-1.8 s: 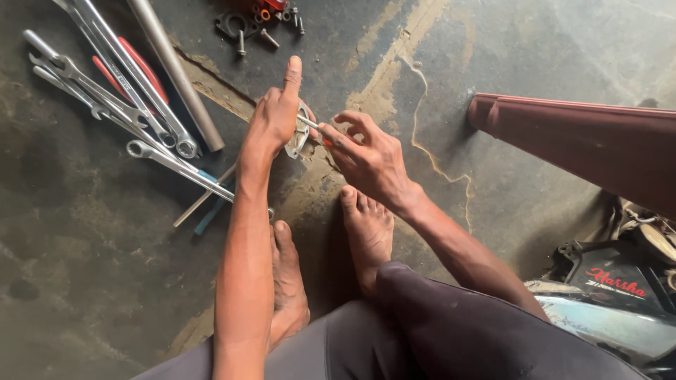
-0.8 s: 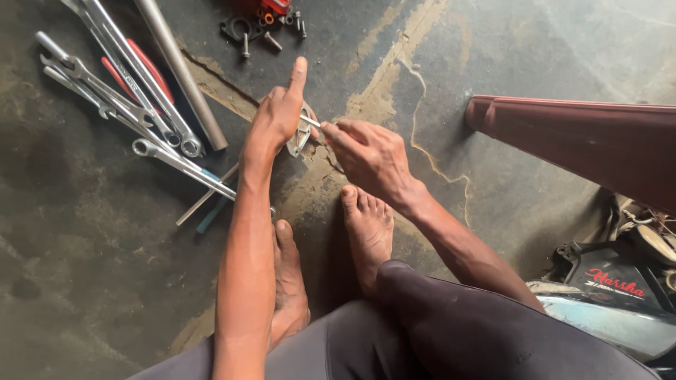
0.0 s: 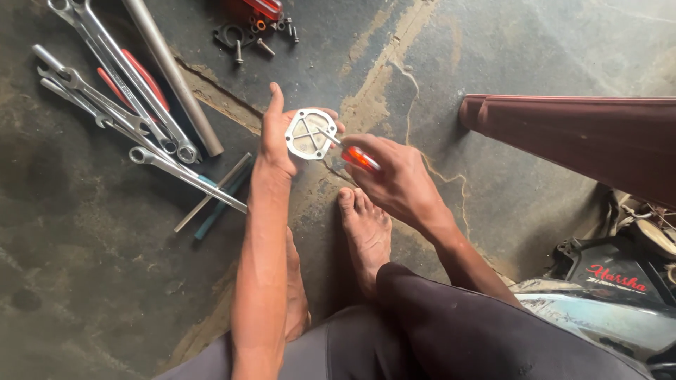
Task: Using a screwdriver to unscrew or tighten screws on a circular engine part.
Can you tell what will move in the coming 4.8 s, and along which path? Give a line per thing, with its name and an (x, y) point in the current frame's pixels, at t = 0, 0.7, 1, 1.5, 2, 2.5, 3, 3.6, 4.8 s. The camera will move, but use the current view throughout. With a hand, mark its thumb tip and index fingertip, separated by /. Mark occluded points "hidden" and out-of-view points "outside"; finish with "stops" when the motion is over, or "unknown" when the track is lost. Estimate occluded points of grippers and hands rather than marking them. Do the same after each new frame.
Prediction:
round ribbed metal engine cover: (311, 134) (322, 140) (324, 139) (328, 140) (330, 140) (330, 142) (328, 146) (314, 120) (308, 122)
small orange-handled screwdriver: (348, 151) (344, 128) (347, 147) (356, 145) (354, 146) (356, 148) (354, 160) (336, 175) (340, 156)
left hand: (268, 84)/(331, 113) (282, 89)/(336, 125) (286, 85)/(337, 126) (291, 84)/(337, 129) (299, 81)/(336, 130) (303, 83)/(321, 133) (299, 87)/(336, 134) (283, 82)/(329, 97) (284, 86)/(317, 94)
right hand: (346, 169)/(344, 143) (349, 139)/(341, 123) (349, 159)/(339, 139) (355, 153)/(347, 137) (360, 154)/(346, 139) (360, 157)/(349, 142) (353, 168)/(350, 152) (340, 186)/(332, 168) (340, 168)/(336, 148)

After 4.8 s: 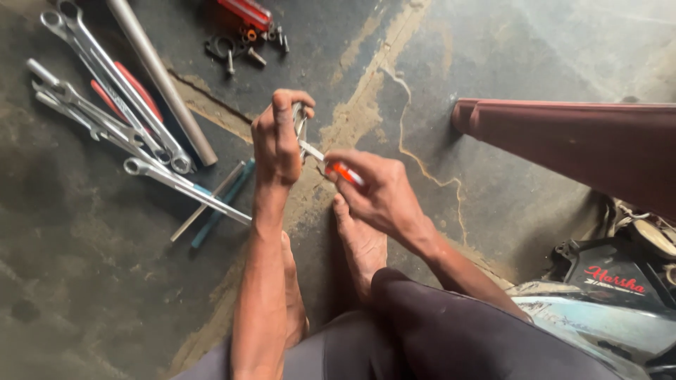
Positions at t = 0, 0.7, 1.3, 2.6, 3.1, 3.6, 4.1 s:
small orange-handled screwdriver: (333, 165) (337, 160) (333, 162) (327, 156) (326, 156) (329, 148) (324, 157)
left hand: (273, 99)/(308, 104) (255, 105)/(300, 102) (279, 117)/(308, 119) (294, 106)/(315, 108) (292, 107)/(313, 109) (294, 93)/(308, 106) (298, 91)/(306, 122)
right hand: (333, 176)/(329, 156) (337, 173)/(333, 153) (337, 170)/(329, 154) (334, 163)/(329, 148) (333, 163)/(327, 149) (328, 154)/(327, 141) (327, 162)/(323, 149)

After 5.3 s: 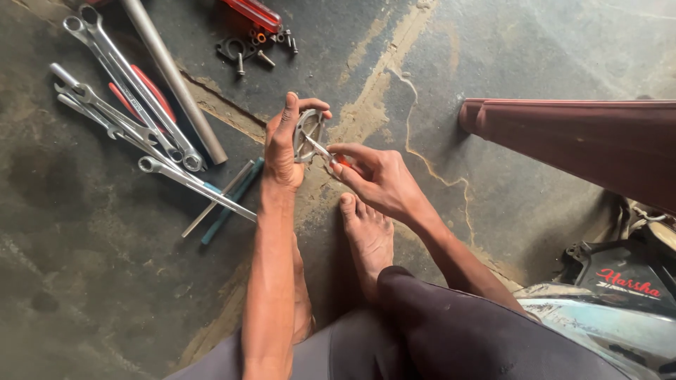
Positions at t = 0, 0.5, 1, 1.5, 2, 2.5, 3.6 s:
round ribbed metal engine cover: (308, 135) (302, 136) (301, 135) (295, 140) (295, 147) (289, 144) (276, 146)
small orange-handled screwdriver: (334, 158) (328, 165) (326, 170) (322, 177) (323, 181) (317, 182) (312, 180)
left hand: (288, 97)/(323, 107) (286, 104)/(317, 110) (265, 104)/(303, 108) (259, 111)/(291, 112) (270, 120)/(302, 124) (271, 119)/(300, 123) (236, 117)/(275, 123)
right hand: (335, 168)/(331, 148) (332, 168)/(320, 157) (330, 175)/(320, 165) (324, 179)/(316, 170) (326, 187)/(319, 171) (318, 186)/(311, 173) (314, 185)/(305, 176)

